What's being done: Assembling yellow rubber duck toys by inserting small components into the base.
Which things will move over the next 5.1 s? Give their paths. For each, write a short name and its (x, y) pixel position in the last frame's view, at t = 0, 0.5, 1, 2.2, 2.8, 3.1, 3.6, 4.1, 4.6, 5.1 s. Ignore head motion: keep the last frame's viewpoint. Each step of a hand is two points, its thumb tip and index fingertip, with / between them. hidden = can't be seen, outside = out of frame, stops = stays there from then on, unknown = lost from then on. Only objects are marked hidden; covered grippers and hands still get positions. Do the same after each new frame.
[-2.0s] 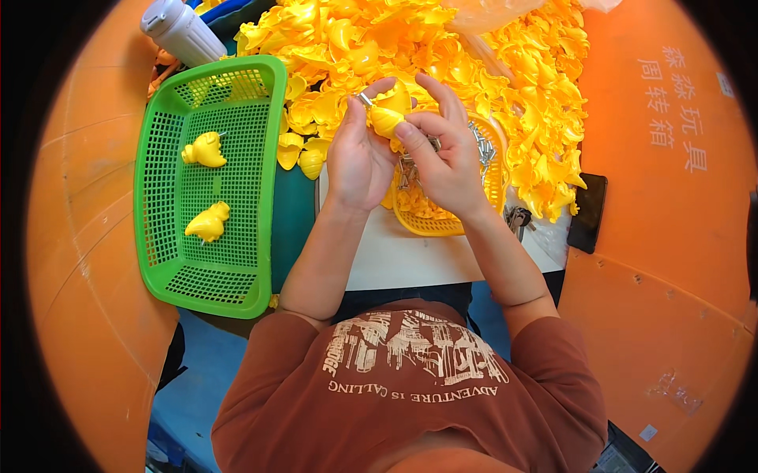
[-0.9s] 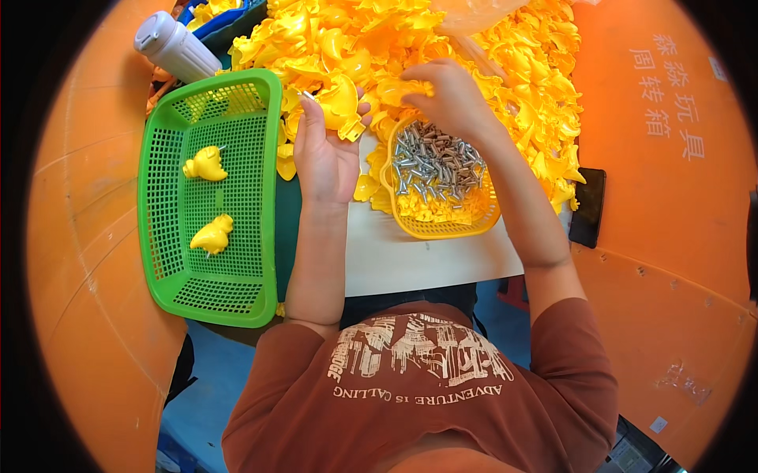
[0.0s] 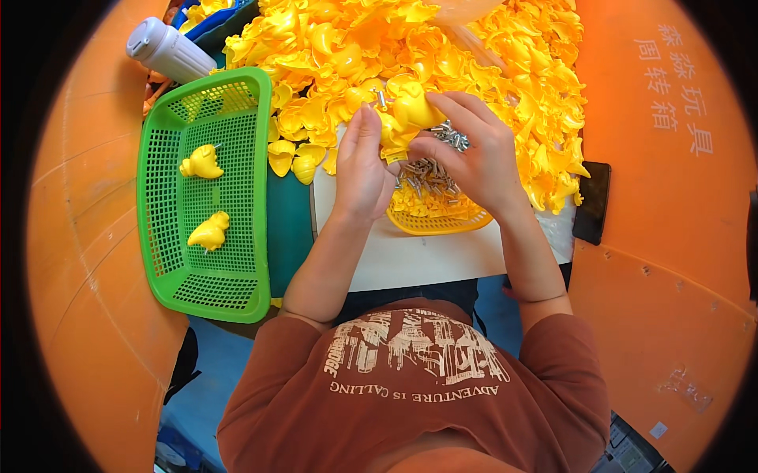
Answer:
yellow duck body with metal pin: (391, 128) (392, 146) (398, 139) (394, 138) (396, 135) (396, 135) (395, 135) (387, 129) (410, 138) (406, 130)
yellow duck shell half: (413, 104) (406, 137) (408, 139) (404, 136) (406, 134) (406, 134) (405, 134) (396, 126) (412, 141) (408, 134)
left hand: (363, 107)/(394, 100) (367, 107)/(403, 108) (367, 112)/(400, 103) (362, 113)/(394, 99) (358, 117)/(395, 99) (355, 115)/(393, 96) (356, 116)/(389, 97) (396, 133)/(388, 101) (423, 162)/(400, 108) (410, 145)/(395, 98)
right hand: (427, 133)/(436, 98) (445, 155)/(434, 133) (412, 175)/(417, 121) (404, 176)/(409, 111) (404, 175)/(409, 110) (406, 175)/(413, 109) (407, 175)/(409, 108) (409, 173)/(409, 111) (452, 120)/(429, 111) (428, 126)/(416, 96)

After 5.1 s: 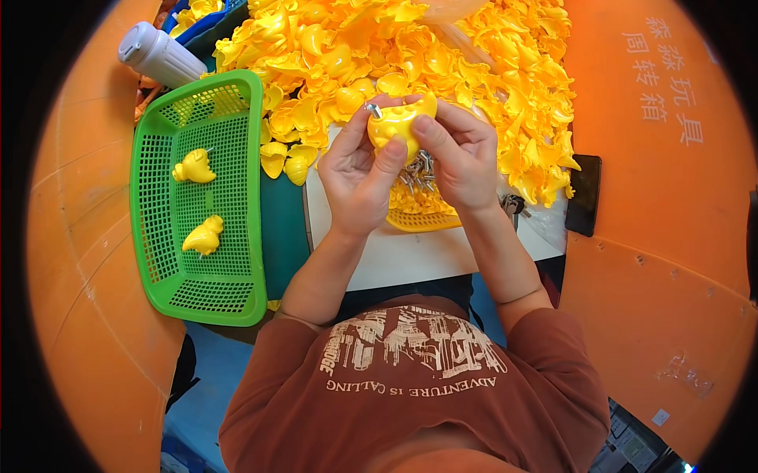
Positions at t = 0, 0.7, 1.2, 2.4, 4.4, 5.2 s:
yellow duck body with metal pin: (398, 128) (209, 123) (199, 130) stops
yellow duck body shell: hidden hidden (475, 89) (414, 144) (401, 148) (333, 112)
small silver metal pin: hidden hidden hidden (416, 110) (389, 111) (303, 100)
left hand: (403, 142)/(387, 96) (223, 137)/(236, 105) (423, 134)/(407, 88) (402, 134)/(417, 130) (396, 134)/(406, 123) (329, 103)/(328, 91)
right hand: (420, 123)/(407, 94) (469, 100)/(485, 77) (475, 88)/(472, 90) (425, 114)/(413, 99) (417, 128)/(417, 115) (397, 75)/(399, 67)

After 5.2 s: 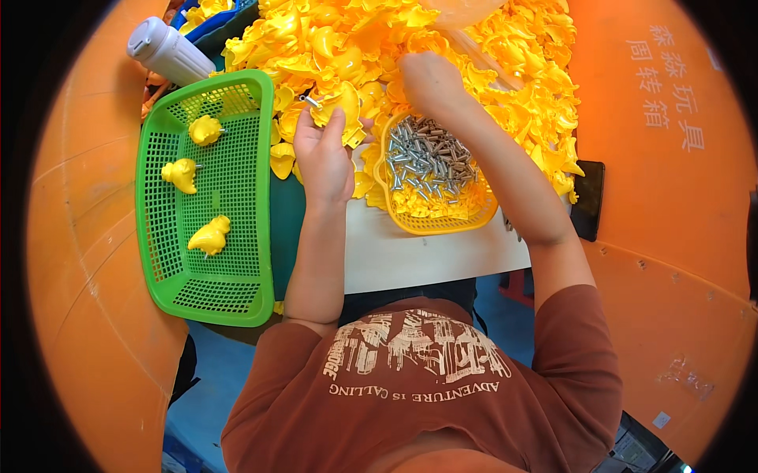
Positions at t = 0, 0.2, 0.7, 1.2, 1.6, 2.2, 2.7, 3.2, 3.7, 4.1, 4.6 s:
yellow duck body shell: (341, 115) (344, 118) (390, 130) (397, 125) (397, 126) (373, 121) (387, 115) (389, 120) (358, 108) (352, 111) (381, 123)
small silver metal pin: (311, 102) (316, 106) (369, 114) (378, 114) (368, 112) (346, 110) (358, 112) (365, 115) (328, 105) (326, 97) (361, 95)
small yellow curved piece: hidden hidden (418, 133) (401, 148) (416, 136) (413, 142) (377, 132) (379, 138) (339, 121) (338, 121) (363, 128)
yellow duck shell half: hidden hidden hidden hidden hidden hidden hidden hidden hidden (369, 4) (413, 82)
left hand: (338, 106)/(336, 94) (347, 107)/(346, 97) (400, 121)/(396, 105) (346, 113)/(400, 99) (348, 112)/(392, 97) (330, 113)/(374, 92) (337, 118)/(382, 92) (345, 117)/(391, 94) (315, 115)/(355, 96) (310, 108)/(346, 92) (331, 105)/(381, 98)
right hand: (404, 79)/(406, 70) (410, 76)/(401, 64) (434, 131)/(427, 122) (412, 151)/(408, 143) (413, 147)/(413, 130) (424, 162)/(424, 141) (391, 145)/(395, 139) (391, 156)/(395, 149) (358, 123)/(365, 112) (389, 2)/outside (438, 74)/(434, 76)

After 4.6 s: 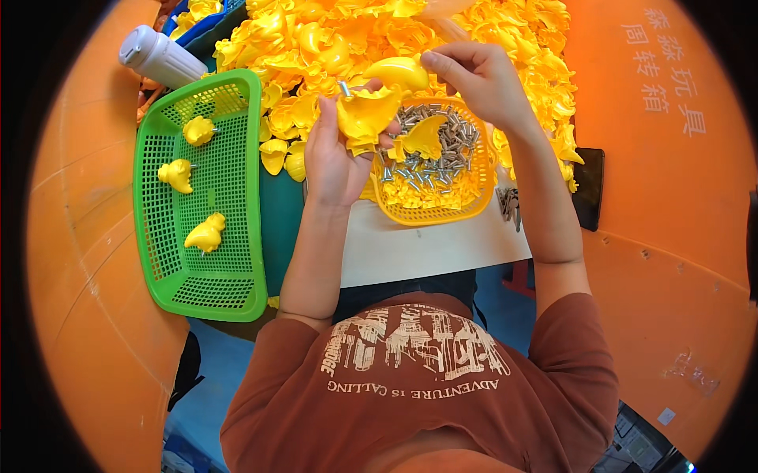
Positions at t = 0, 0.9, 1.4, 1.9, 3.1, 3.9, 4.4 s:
yellow duck body shell: (367, 116) (389, 128) (391, 125) (398, 133) (408, 135) (391, 124) (399, 123)
small silver metal pin: (346, 89) (375, 101) (378, 106) (385, 115) (388, 119) (361, 101) (376, 97)
yellow duck shell half: (399, 73) (406, 133) (404, 138) (405, 139) (410, 143) (401, 124) (406, 124)
left hand: (316, 100)/(367, 90) (351, 109)/(381, 97) (353, 114)/(386, 101) (390, 144)/(385, 109) (386, 143)/(393, 105) (359, 119)/(386, 87) (394, 125)/(387, 90)
right hand: (424, 64)/(421, 66) (437, 113)/(423, 107) (434, 118)/(425, 102) (431, 112)/(428, 97) (428, 130)/(418, 106) (410, 139)/(390, 98) (416, 135)/(400, 94)

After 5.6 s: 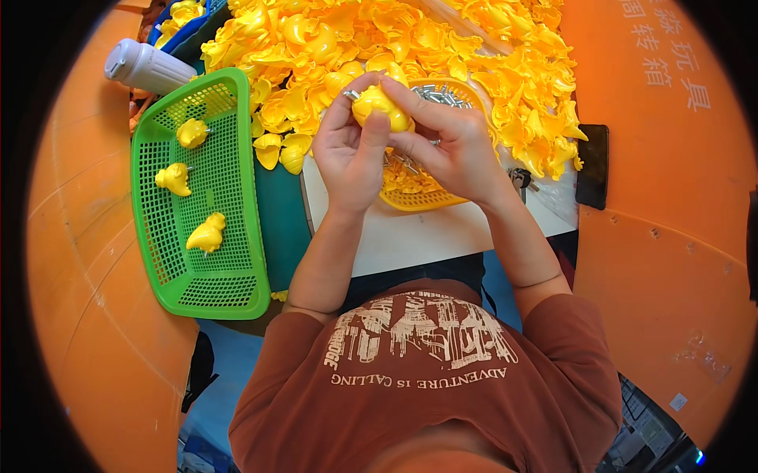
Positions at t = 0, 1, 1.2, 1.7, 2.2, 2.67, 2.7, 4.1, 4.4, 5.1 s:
yellow duck body shell: (381, 110) (397, 110) (392, 106) (388, 111) (392, 111) (390, 109) (391, 109) (391, 112) (384, 113) (372, 148)
small silver metal pin: (352, 95) (368, 108) (364, 106) (363, 106) (364, 105) (358, 108) (358, 109) (348, 87) (346, 91) (322, 136)
yellow duck shell half: (388, 112) (398, 118) (393, 115) (390, 117) (398, 120) (396, 120) (397, 120) (392, 116) (386, 116) (375, 152)
left hand: (379, 114)/(368, 76) (401, 126)/(376, 77) (398, 121)/(371, 79) (403, 127)/(368, 76) (374, 115)/(379, 75) (366, 121)/(371, 83) (365, 122)/(371, 84) (353, 110)/(372, 71) (362, 117)/(365, 76) (346, 148)/(367, 111)
right hand: (398, 136)/(386, 88) (422, 100)/(405, 70) (417, 95)/(400, 68) (417, 86)/(395, 75) (416, 86)/(399, 68) (418, 99)/(419, 76) (418, 98)/(419, 76) (418, 77)/(386, 77) (420, 99)/(387, 104) (377, 180)/(387, 116)

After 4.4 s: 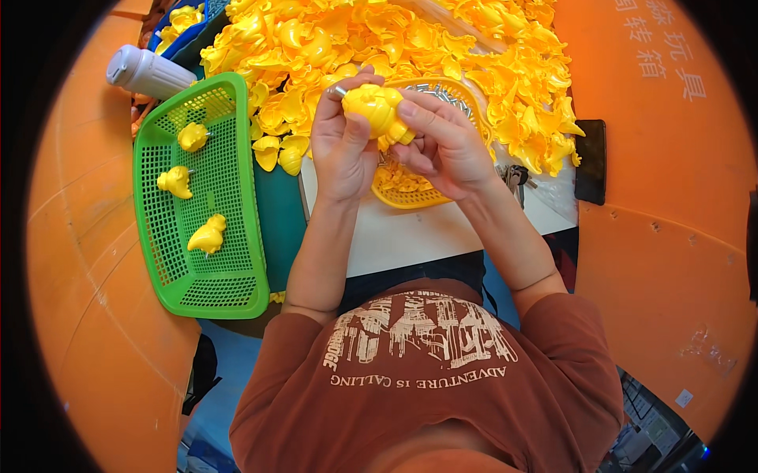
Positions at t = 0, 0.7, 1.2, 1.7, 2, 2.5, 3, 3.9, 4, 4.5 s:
yellow duck body shell: (377, 112) (366, 147) (200, 159) (199, 207) stops
small silver metal pin: (339, 91) (316, 135) hidden hidden hidden hidden hidden hidden hidden hidden
yellow duck shell half: (379, 115) (368, 150) hidden hidden hidden hidden hidden hidden hidden hidden
yellow plastic shell piece: hidden (401, 113) (401, 113) (408, 105) (324, 65) hidden hidden hidden hidden hidden
yellow duck shell half: hidden hidden hidden hidden (496, 60) (383, 94) (377, 114) (364, 117) (366, 117) (400, 111)
left hand: (354, 115)/(357, 77) (338, 146)/(359, 110) (171, 213)/(189, 134) (395, 105)/(388, 81) (342, 65)/(321, 51) (386, 75)/(389, 68) (390, 101)/(375, 89) (377, 100)/(363, 97) (379, 102)/(365, 99) (378, 104)/(370, 77)
right hand: (411, 97)/(380, 103) (372, 177)/(379, 115) (427, 108)/(435, 74) (423, 127)/(414, 92) (493, 52)/(495, 35) (445, 96)/(442, 86) (444, 130)/(447, 123) (417, 101)/(412, 96) (418, 99)/(413, 96) (424, 77)/(419, 72)

